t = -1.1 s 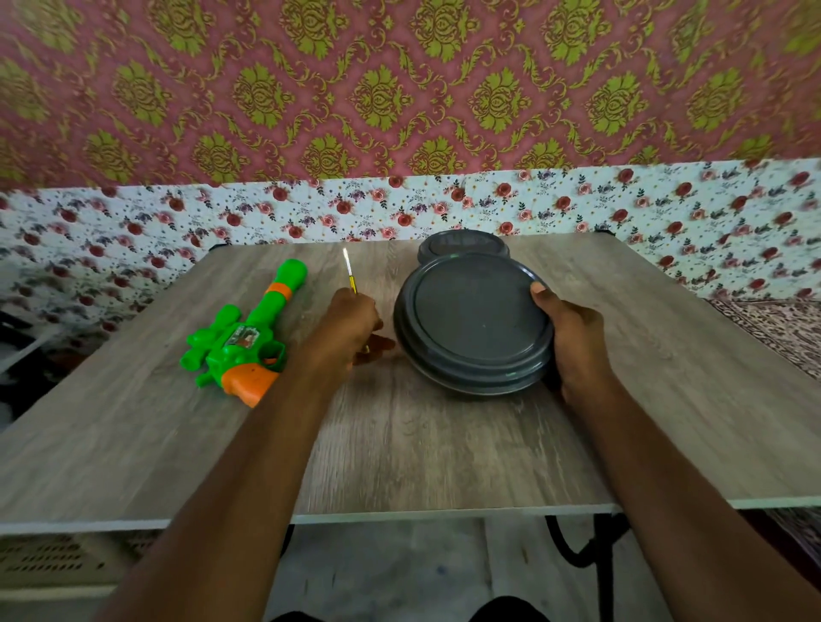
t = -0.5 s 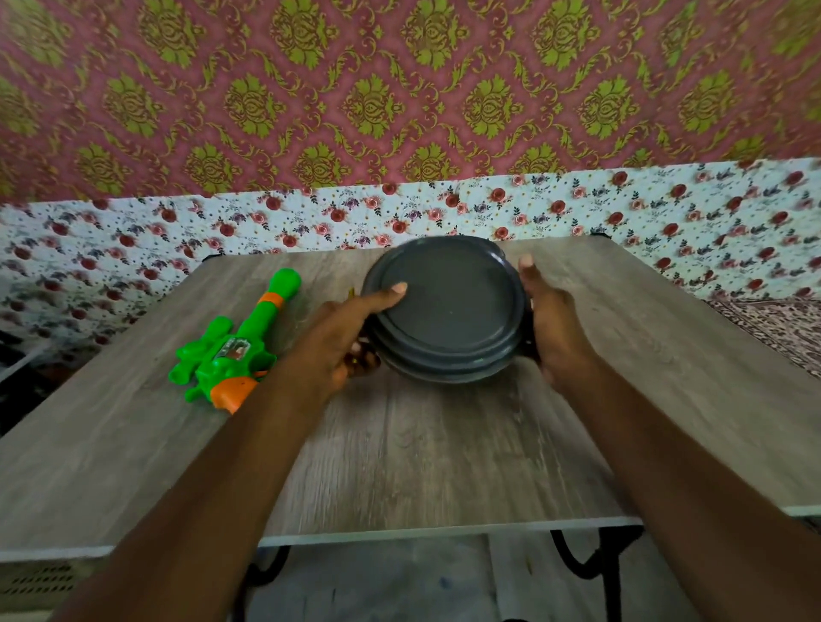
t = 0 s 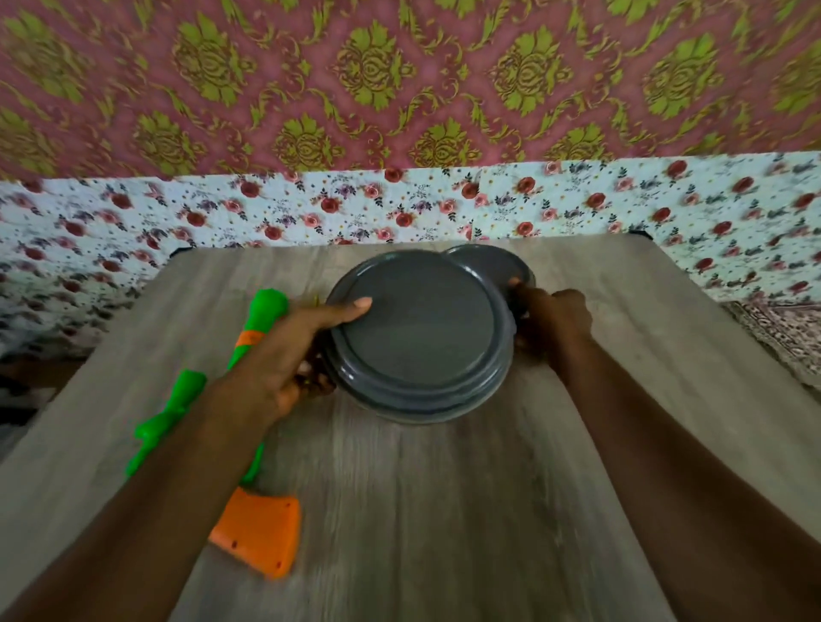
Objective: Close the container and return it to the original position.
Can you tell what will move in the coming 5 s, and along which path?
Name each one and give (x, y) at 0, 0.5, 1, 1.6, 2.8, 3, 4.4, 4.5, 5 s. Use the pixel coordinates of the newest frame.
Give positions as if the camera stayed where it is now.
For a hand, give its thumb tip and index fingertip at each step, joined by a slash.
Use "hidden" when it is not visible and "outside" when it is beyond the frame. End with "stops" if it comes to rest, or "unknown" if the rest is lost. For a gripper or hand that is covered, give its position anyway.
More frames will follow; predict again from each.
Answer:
large grey lidded container: (418, 333) (380, 227) (200, 123) outside outside outside outside outside outside
small grey lidded container: (495, 272) (510, 234) (449, 90) (82, 48) outside outside outside stops
small yellow screwdriver: (317, 303) (244, 199) outside outside outside outside outside outside outside
left hand: (373, 305)/(358, 326) (321, 192)/(322, 230) (54, 37)/(90, 132) outside outside outside outside outside outside
right hand: (516, 279)/(528, 306) (527, 250)/(528, 271) (492, 90)/(531, 126) (78, 33)/(177, 80) outside outside outside outside outside

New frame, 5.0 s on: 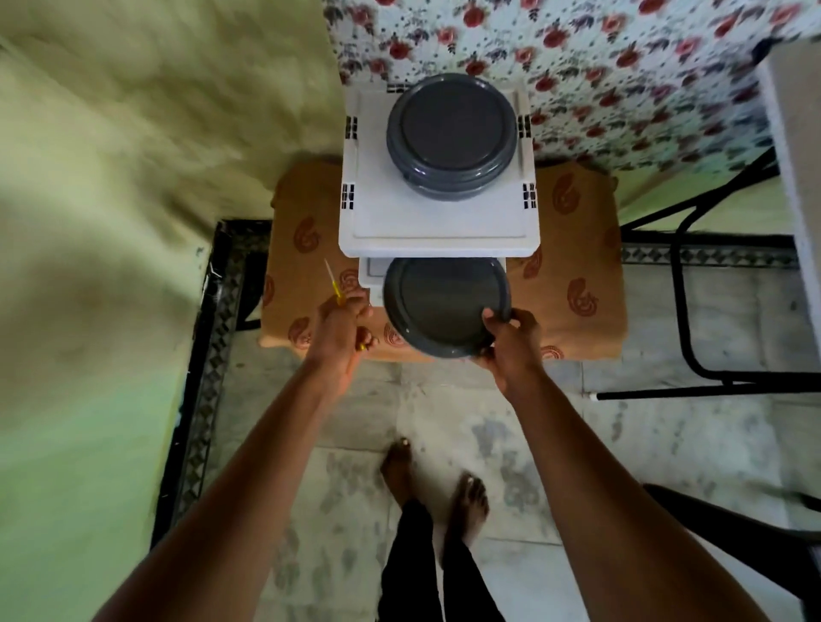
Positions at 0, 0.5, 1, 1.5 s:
large grey lidded container: (446, 300) (448, 276) stops
small yellow screwdriver: (336, 289) (351, 243) (368, 191) (376, 154)
left hand: (366, 299)/(371, 303) (366, 257)/(371, 273) (376, 202)/(367, 214) (385, 165)/(376, 174)
right hand: (481, 315)/(491, 310) (458, 268)/(471, 280) (464, 267)/(460, 278) (469, 287)/(465, 281)

